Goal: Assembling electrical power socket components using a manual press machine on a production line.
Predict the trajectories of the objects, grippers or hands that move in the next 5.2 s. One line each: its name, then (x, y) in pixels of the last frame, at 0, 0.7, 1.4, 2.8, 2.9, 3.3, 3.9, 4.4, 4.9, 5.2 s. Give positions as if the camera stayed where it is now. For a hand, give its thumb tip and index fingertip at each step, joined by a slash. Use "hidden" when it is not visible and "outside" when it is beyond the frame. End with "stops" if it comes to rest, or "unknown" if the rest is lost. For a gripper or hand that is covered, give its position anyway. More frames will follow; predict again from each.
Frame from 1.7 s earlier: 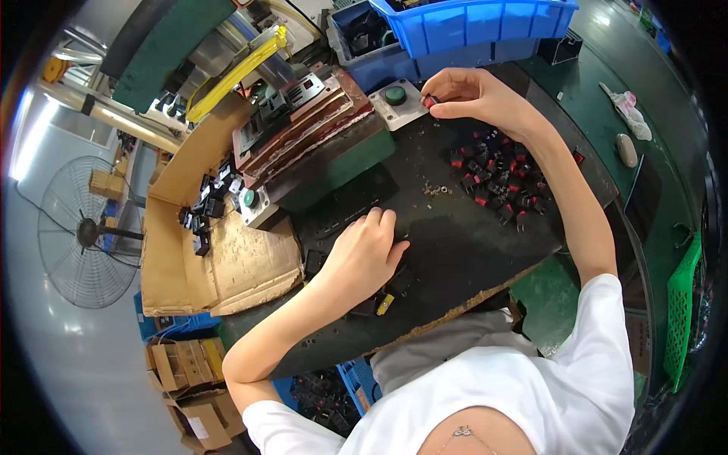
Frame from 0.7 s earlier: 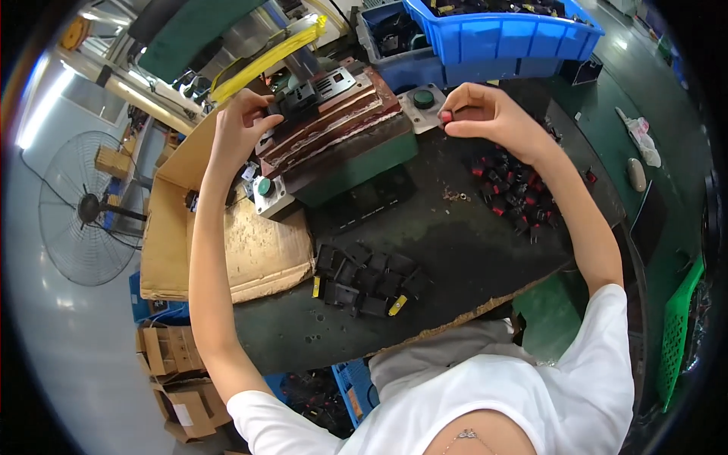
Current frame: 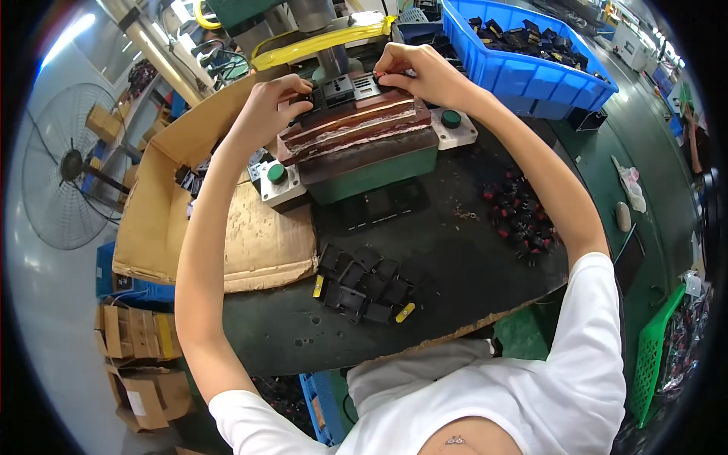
black slotted socket faceplate: (339, 92) (339, 92) (339, 92) (339, 92) (339, 92) (339, 92) (329, 99) (310, 136) (364, 213) (354, 220)
red rocker switch: (380, 80) (384, 79) (381, 75) (379, 79) (379, 79) (379, 79) hidden hidden (419, 178) (410, 185)
small black USB module: (304, 98) (311, 102) (311, 102) (311, 102) (311, 102) hidden hidden hidden (323, 222) (308, 232)
left hand: (307, 104)/(301, 94) (262, 127)/(259, 117) (270, 180)/(272, 169) (282, 180)/(273, 168) (283, 178)/(273, 167) (273, 189)/(266, 168) (294, 212)/(287, 193) (290, 215)/(294, 206) (321, 240)/(320, 229) (306, 251)/(298, 237)
right hand: (382, 79)/(382, 69) (382, 79)/(384, 68) (381, 78)/(372, 66) (456, 125)/(459, 119) (455, 125)/(461, 119) (454, 124)/(465, 123) (339, 108)/(332, 73) (329, 154)/(292, 128) (421, 188)/(412, 173) (422, 198)/(407, 177)

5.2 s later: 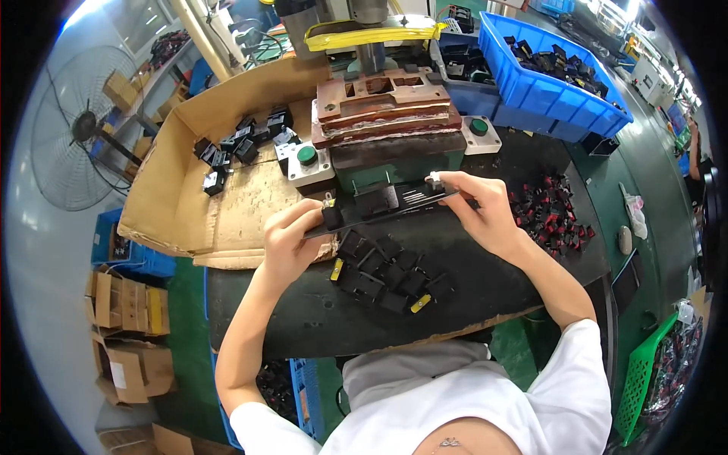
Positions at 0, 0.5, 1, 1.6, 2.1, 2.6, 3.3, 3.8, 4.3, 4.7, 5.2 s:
black slotted socket faceplate: (380, 208) (377, 210) (367, 193) (374, 199) (351, 206) (343, 216) (163, 379) hidden hidden hidden hidden
red rocker switch: (436, 183) (431, 188) (421, 178) (420, 187) (404, 198) (400, 209) hidden hidden hidden hidden hidden
black slotted socket faceplate: (395, 201) (395, 201) (395, 201) (395, 201) (395, 201) (395, 201) (395, 201) (386, 203) (398, 202) (365, 91) (377, 87)
left hand: (327, 233)/(322, 218) (323, 220)/(324, 210) (322, 219)/(325, 221) (319, 215)/(334, 222) (355, 220)/(371, 248) (358, 228)/(372, 244) (89, 335)/(84, 290) (224, 182)/(201, 177) (214, 188)/(196, 182) (195, 175)/(192, 169) (190, 172)/(203, 169)
right hand: (446, 196)/(435, 174) (444, 200)/(430, 177) (434, 193)/(433, 212) (434, 186)/(449, 210) (418, 212)/(417, 237) (413, 221)/(409, 245) (411, 225)/(409, 219) (416, 217)/(415, 207) (420, 191)/(411, 182) (395, 99)/(385, 88) (437, 99)/(434, 89)

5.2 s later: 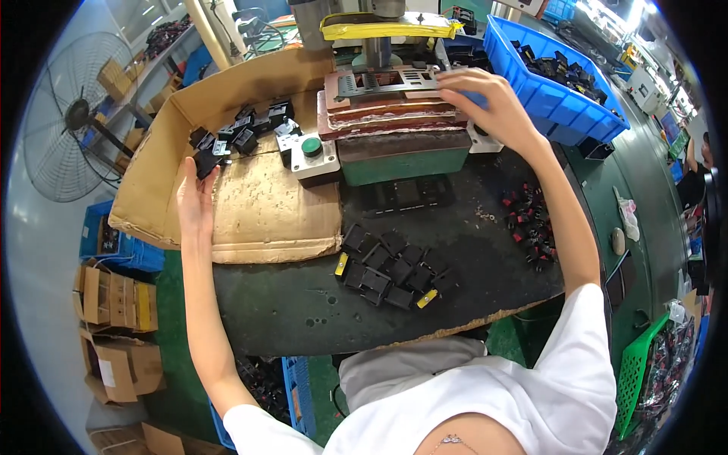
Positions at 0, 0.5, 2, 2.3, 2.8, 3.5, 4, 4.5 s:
black square power socket: (205, 164) (306, 91) (389, 78) stops
red rocker switch: hidden hidden (503, 188) (493, 172) (496, 159) stops
small black USB module: hidden hidden hidden (420, 260) (418, 255) (338, 76) (342, 81) (345, 74)
left hand: (188, 161)/(201, 158) (305, 112)/(298, 82) (423, 225)/(425, 208) (427, 262)/(428, 248) (423, 264)/(418, 243) (344, 72)/(333, 69) (351, 78)/(334, 77) (340, 78)/(336, 70)
right hand: (447, 97)/(443, 87) (509, 156)/(508, 150) (498, 199)/(492, 190) (492, 179)/(486, 172) (505, 164)/(489, 147) (504, 155)/(488, 142) stops

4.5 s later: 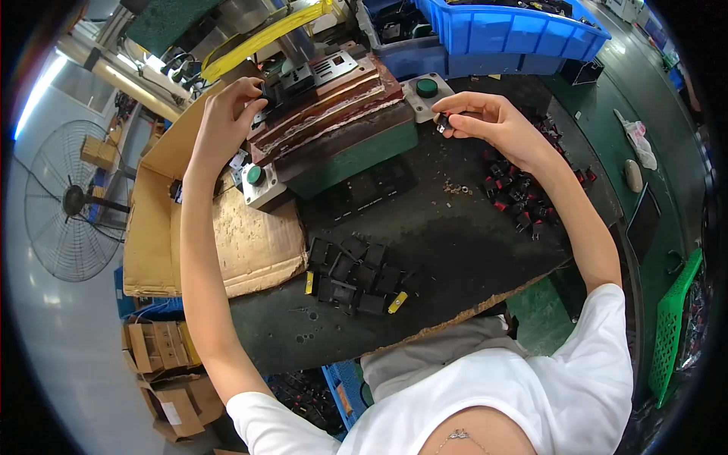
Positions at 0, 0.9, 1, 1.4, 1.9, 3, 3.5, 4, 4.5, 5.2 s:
black slotted socket faceplate: (309, 80) (309, 80) (309, 80) (309, 80) (309, 80) (309, 80) (309, 80) (295, 90) (328, 189) (339, 184)
black square power socket: (299, 78) (299, 78) (299, 78) (299, 78) (299, 78) (299, 78) (299, 78) hidden hidden (330, 175)
red rocker switch: (442, 122) (400, 95) (380, 60) (348, 53) (343, 60) (343, 60) (343, 60) hidden hidden (390, 142)
small black USB module: (265, 91) (278, 90) (280, 89) (280, 95) (280, 95) (280, 95) (280, 95) hidden hidden (296, 196)
left hand: (260, 98)/(254, 92) (270, 98)/(260, 89) (272, 99)/(260, 93) (246, 145)/(240, 136) (262, 192)/(253, 178) (263, 190)/(254, 176) (244, 189)/(227, 169) (253, 189)/(239, 168) (299, 213)/(292, 213) (287, 216)/(285, 210)
right hand: (452, 119)/(434, 108) (408, 103)/(391, 65) (387, 72)/(368, 39) (345, 55)/(344, 46) (368, 32)/(364, 24) (440, 93)/(444, 94) (391, 63)/(395, 56) (301, 100)/(290, 77) (354, 194)/(314, 183) (387, 174)/(374, 130)

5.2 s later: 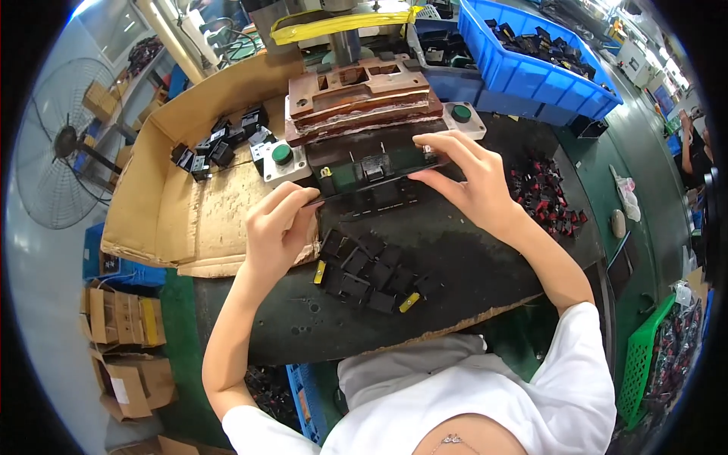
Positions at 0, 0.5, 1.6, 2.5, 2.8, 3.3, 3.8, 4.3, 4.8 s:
black slotted socket faceplate: (375, 179) (372, 182) (364, 192) (346, 199) (304, 213) (233, 237) (166, 282) hidden hidden
black square power socket: (374, 167) (371, 171) (361, 186) (343, 196) (305, 209) (238, 233) (162, 284) hidden hidden
red rocker switch: (429, 152) (424, 159) (417, 178) (405, 197) (377, 192) (299, 198) (186, 236) hidden hidden
small black USB module: (326, 182) (324, 184) (315, 194) (300, 197) (251, 221) (187, 267) (136, 327) hidden hidden
black slotted socket faceplate: (375, 202) (375, 202) hidden hidden hidden (374, 196) (371, 193) (365, 189) (319, 82)
left hand: (311, 200)/(315, 193) (309, 201)/(311, 192) (296, 191)/(299, 170) (355, 214)/(362, 240) (325, 226)/(337, 245) (252, 250)/(267, 249) (180, 292)/(186, 288) (147, 382)/(144, 358) (194, 157)/(176, 167)
right hand: (419, 180)/(421, 138) (417, 183)/(416, 144) (417, 162)/(411, 174) (417, 173)/(403, 178) (407, 195)/(396, 183) (407, 207)/(405, 197) (410, 198)/(406, 190) (401, 190)/(397, 182) (383, 92)/(364, 76)

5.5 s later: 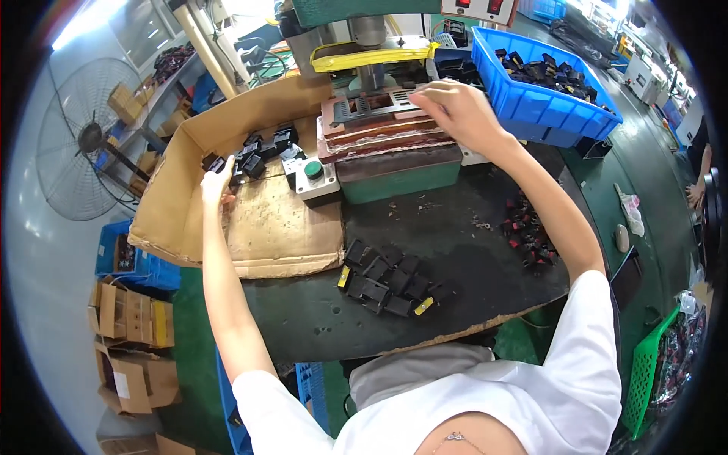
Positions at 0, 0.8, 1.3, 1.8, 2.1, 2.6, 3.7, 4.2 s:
black slotted socket faceplate: (378, 106) (406, 103) stops
black square power socket: hidden hidden (229, 180) (234, 177) (226, 138) (369, 99) hidden (365, 100)
left hand: (235, 154)/(221, 178) (227, 167)/(226, 161) (237, 172)/(227, 176) (248, 181)/(230, 169) (235, 138)/(218, 130) (370, 101)/(369, 87) (390, 123)/(397, 106) (412, 290)/(435, 271)
right hand: (422, 102)/(428, 100) (526, 144)/(529, 142) (490, 174)/(487, 160) (501, 182)/(495, 165) (505, 165)/(501, 152) (509, 155)/(505, 141) (502, 163)/(497, 137) (498, 168)/(493, 146)

